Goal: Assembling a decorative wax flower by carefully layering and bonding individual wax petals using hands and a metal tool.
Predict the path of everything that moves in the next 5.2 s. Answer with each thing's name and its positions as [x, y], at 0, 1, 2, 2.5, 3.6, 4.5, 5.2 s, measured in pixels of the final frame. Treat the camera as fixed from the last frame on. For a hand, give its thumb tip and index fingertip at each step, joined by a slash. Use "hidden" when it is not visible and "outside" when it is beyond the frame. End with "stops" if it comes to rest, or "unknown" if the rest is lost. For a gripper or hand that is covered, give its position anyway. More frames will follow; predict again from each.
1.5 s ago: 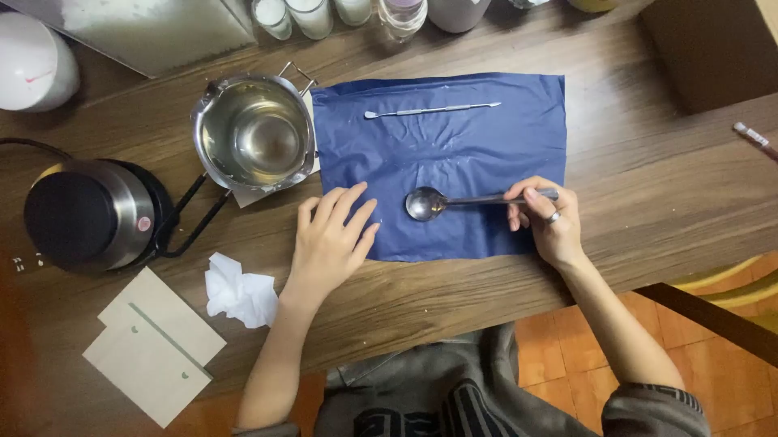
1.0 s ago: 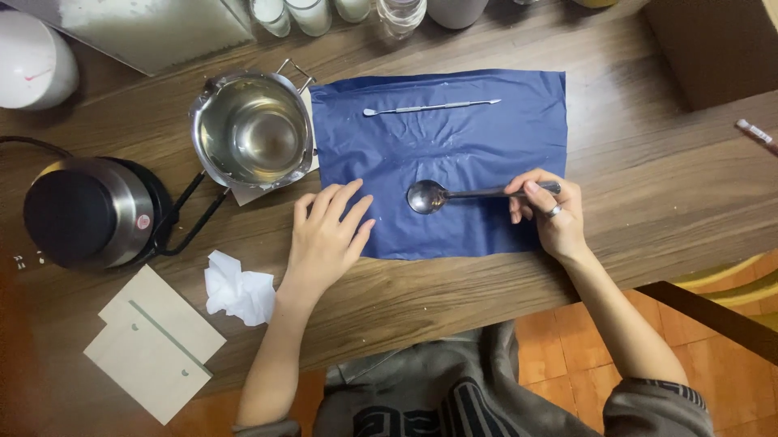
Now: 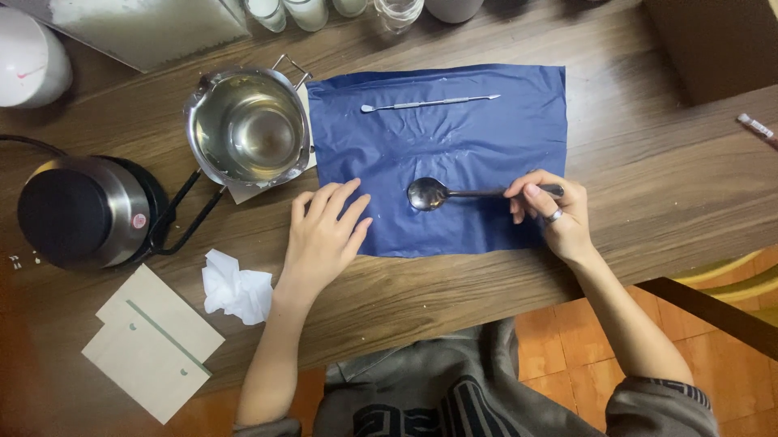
long-handled metal spoon: [483, 193] [465, 186] [469, 189] [492, 171] [481, 152] [481, 175] [305, 101]
left hand: [369, 218]/[367, 201] [382, 256]/[378, 226] [386, 251]/[377, 251] [382, 247]/[368, 262] [378, 242]/[371, 240] [375, 235]/[378, 222] [377, 232]/[375, 225]
right hand: [527, 185]/[509, 195] [507, 175]/[490, 186] [513, 177]/[495, 188] [547, 159]/[527, 166] [546, 131]/[522, 144] [535, 149]/[517, 162] [355, 56]/[345, 75]

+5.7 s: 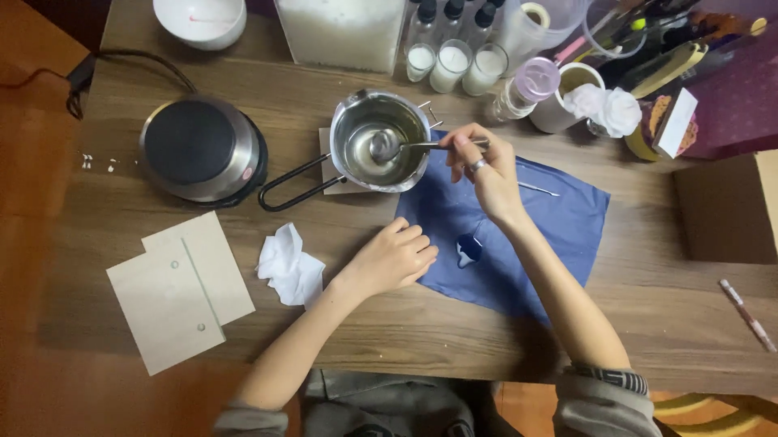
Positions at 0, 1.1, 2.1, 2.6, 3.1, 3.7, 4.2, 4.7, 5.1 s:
long-handled metal spoon: [425, 146] [522, 261] [522, 261] [521, 262] [520, 263] [532, 214] [431, 149] [420, 142] [508, 190]
left hand: [433, 256]/[422, 258] [423, 252]/[416, 251] [424, 251]/[414, 254] [424, 252]/[415, 253] [425, 252]/[416, 253] [431, 292]/[430, 273] [438, 290]/[428, 272] [438, 278]/[426, 270] [435, 270]/[422, 267]
right hand: [456, 136]/[442, 146] [576, 270]/[552, 264] [572, 275]/[548, 272] [570, 280]/[546, 276] [567, 281]/[544, 276] [600, 221]/[577, 221] [467, 135]/[447, 147] [456, 131]/[437, 144] [577, 183]/[547, 187]

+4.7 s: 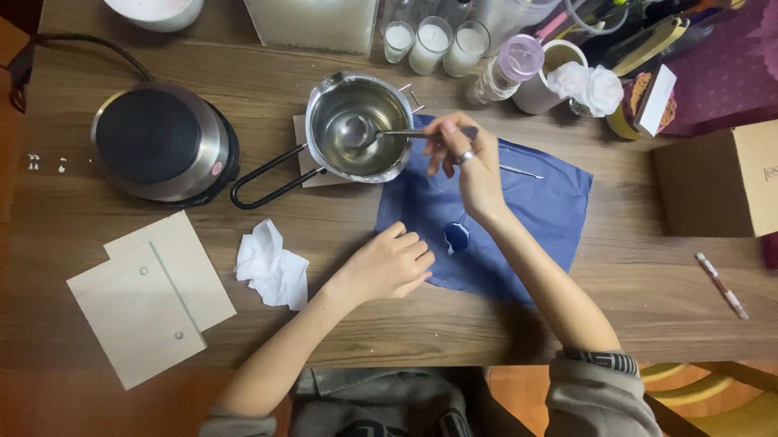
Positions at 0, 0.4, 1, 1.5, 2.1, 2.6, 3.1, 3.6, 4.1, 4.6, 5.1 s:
long-handled metal spoon: [408, 134] [499, 181] [529, 240] [523, 233] [437, 147] [405, 141] [395, 141] stops
thin metal sculpting tool: [492, 164] [492, 164] [492, 164] [492, 164] [492, 164] [492, 164] [492, 164] [492, 164] [485, 163] [465, 224] [430, 249]
small white wax petal: [441, 150] [441, 150] [441, 150] [441, 150] [441, 150] [441, 150] [441, 150] [441, 150] [441, 150] [408, 213] [392, 206]
left hand: [430, 272]/[418, 264] [427, 265]/[413, 262] [429, 287]/[419, 268] [427, 285]/[425, 257] [428, 281]/[424, 256] [427, 275]/[425, 251] [421, 237]/[429, 216] [421, 232]/[424, 224] [420, 235]/[425, 234] [442, 227]/[441, 211] [406, 211]/[404, 192]
right hand: [447, 122]/[427, 135] [568, 174]/[537, 178] [579, 240]/[549, 249] [575, 227]/[544, 235] [496, 126]/[471, 142] [457, 150]/[447, 120] [573, 177]/[565, 175] [514, 173]/[519, 169] [492, 162]/[500, 165] [477, 230]/[476, 226] [435, 258]/[427, 245]

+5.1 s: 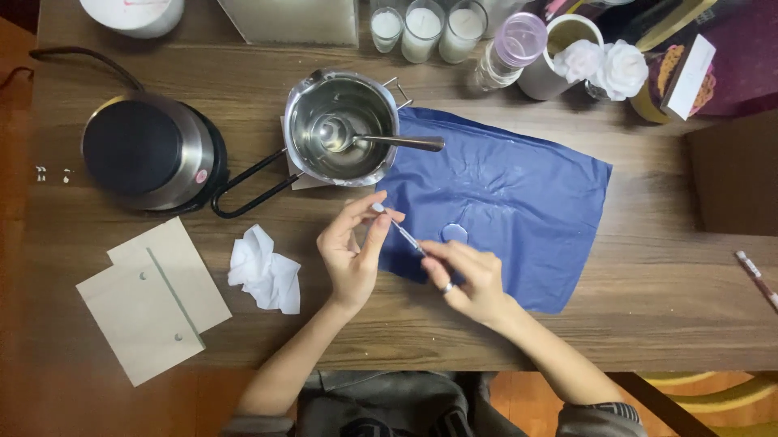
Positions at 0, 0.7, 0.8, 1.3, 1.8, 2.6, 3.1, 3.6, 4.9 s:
thin metal sculpting tool: [421, 251] [416, 260] [414, 261] [414, 264] stops
small white wax petal: [378, 208] [379, 214] [376, 217] [374, 220] [372, 219] [372, 226] [372, 227] stops
left hand: [390, 214]/[388, 194] [386, 216]/[391, 204] [381, 215]/[390, 208] [378, 216]/[388, 217] [379, 220]/[388, 214] [378, 224]/[387, 220] [377, 221]/[387, 221] [380, 222]/[387, 218] [374, 219]/[381, 221]
right hand: [427, 261]/[418, 247] [421, 272]/[415, 259] [421, 271]/[414, 258] [417, 274]/[410, 259] [415, 275]/[407, 260] [416, 279]/[408, 264] stops

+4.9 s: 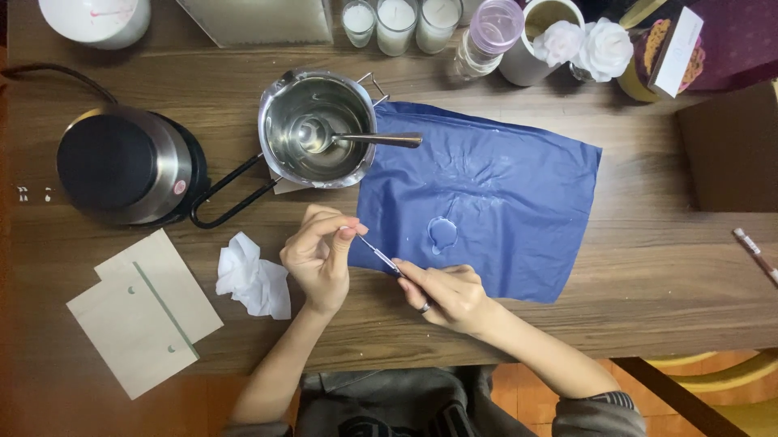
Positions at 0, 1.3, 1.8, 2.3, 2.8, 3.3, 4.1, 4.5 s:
thin metal sculpting tool: [397, 269] [395, 265] [456, 212] [458, 177] stops
small white wax petal: [349, 228] [343, 223] [306, 215] [345, 227] [371, 237] [388, 237] stops
left hand: [354, 221]/[362, 222] [347, 216]/[361, 218] [312, 213]/[324, 197] [347, 224]/[362, 216] [372, 232]/[387, 232] [384, 237]/[387, 240] [381, 235]/[385, 236] [387, 239]/[383, 238]
right hand: [406, 282]/[396, 268] [405, 279]/[395, 263] [471, 228]/[464, 212] [466, 180]/[468, 176] [458, 184]/[465, 178] [385, 248]/[384, 236] [383, 246]/[383, 236] [385, 237]/[383, 236]

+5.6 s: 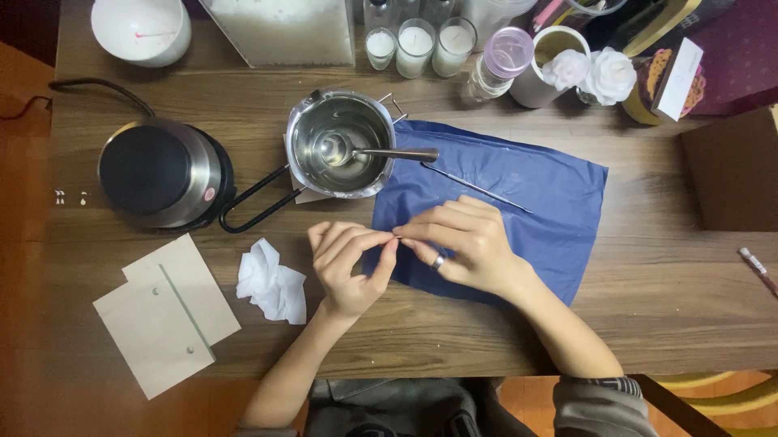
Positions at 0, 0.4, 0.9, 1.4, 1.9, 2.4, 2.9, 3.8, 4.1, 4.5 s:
thin metal sculpting tool: [478, 189] [478, 189] [478, 189] [476, 188] [450, 214] [400, 256] [406, 254] [409, 260] [414, 262] [419, 262]
small white wax petal: [396, 237] [394, 239] [393, 237] [380, 234] [373, 228] [353, 225] [360, 226] [363, 239] [367, 241] [372, 242]
left hand: [394, 237]/[394, 239] [396, 240]/[394, 244] [391, 237]/[391, 240] [380, 232]/[376, 240] [372, 227]/[386, 218] [355, 224]/[360, 205] [357, 227]/[366, 211] [365, 238]/[370, 228] [368, 238]/[374, 236] [369, 238]/[376, 239]
right hand: [403, 238]/[399, 237] [399, 242]/[398, 242] [409, 236]/[411, 236] [473, 187]/[479, 183] [449, 220]/[446, 212] [394, 252]/[373, 228] [401, 248]/[377, 225] [405, 257]/[376, 241] [412, 257]/[379, 243] [417, 260]/[386, 247]

